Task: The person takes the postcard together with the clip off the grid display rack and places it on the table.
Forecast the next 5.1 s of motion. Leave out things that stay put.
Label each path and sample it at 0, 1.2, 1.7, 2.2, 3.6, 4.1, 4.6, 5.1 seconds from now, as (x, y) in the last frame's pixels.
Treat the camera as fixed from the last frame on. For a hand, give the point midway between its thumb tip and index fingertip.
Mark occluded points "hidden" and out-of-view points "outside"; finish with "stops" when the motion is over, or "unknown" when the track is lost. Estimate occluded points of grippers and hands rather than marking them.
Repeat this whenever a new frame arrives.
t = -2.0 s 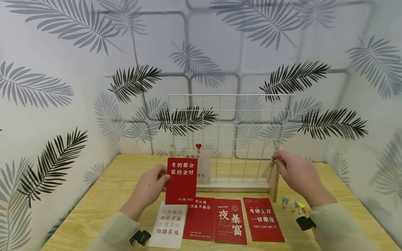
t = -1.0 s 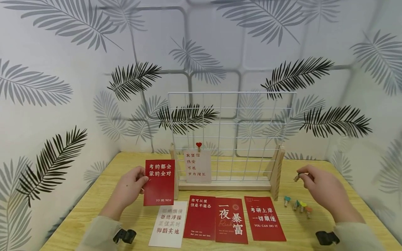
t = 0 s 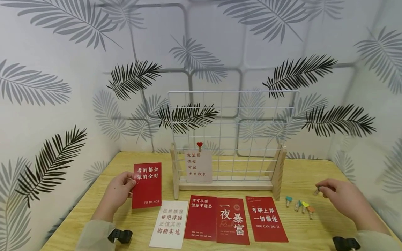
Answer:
red postcard reading 考的都会 蒙的全对: (147, 185) (155, 188) (155, 193) (149, 200) stops
wooden clip with dark green top: (317, 191) (317, 209) stops
left hand: (142, 175) (147, 176) (148, 181) (150, 179) (161, 173) (168, 172) (177, 171) (185, 170)
right hand: (308, 181) (308, 199) (305, 199) (302, 190) (276, 184) (265, 182) (252, 180) (243, 176)

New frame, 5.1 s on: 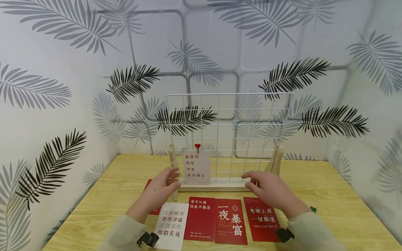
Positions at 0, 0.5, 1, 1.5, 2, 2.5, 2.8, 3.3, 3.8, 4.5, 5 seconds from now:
white postcard reading 我坚信 热爱可抵岁月漫长: (197, 167) (197, 167) (197, 167) (197, 167) (199, 171) (198, 173) (195, 173) (194, 173) (193, 174) (191, 174) (189, 175)
left hand: (183, 171) (188, 171) (190, 168) (190, 166) (191, 166) (188, 165) (186, 164) (186, 166) (186, 165) stops
right hand: (241, 177) (229, 171) (215, 163) (205, 154) (199, 147) stops

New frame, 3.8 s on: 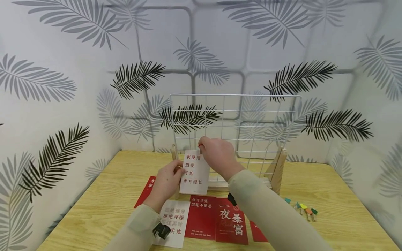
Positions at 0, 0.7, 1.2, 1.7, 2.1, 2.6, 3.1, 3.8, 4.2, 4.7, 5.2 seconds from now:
white postcard reading 我坚信 热爱可抵岁月漫长: (195, 172) (194, 173) (192, 173) (187, 174) (184, 175) (175, 175) (168, 176) (153, 177) (141, 178) (130, 181) (124, 184)
wooden clip with red heart: (201, 147) (201, 148) (202, 146) (208, 146) (213, 150) (222, 155) (232, 160) (256, 171) (266, 178) (282, 189) (290, 204)
left hand: (188, 164) (188, 164) (186, 165) (180, 165) (177, 166) (169, 165) (162, 166) (148, 167) (136, 169) (126, 170) (122, 173)
right hand: (201, 145) (203, 145) (203, 145) (208, 145) (212, 148) (221, 152) (231, 156) (253, 166) (262, 172) (277, 180) (285, 197)

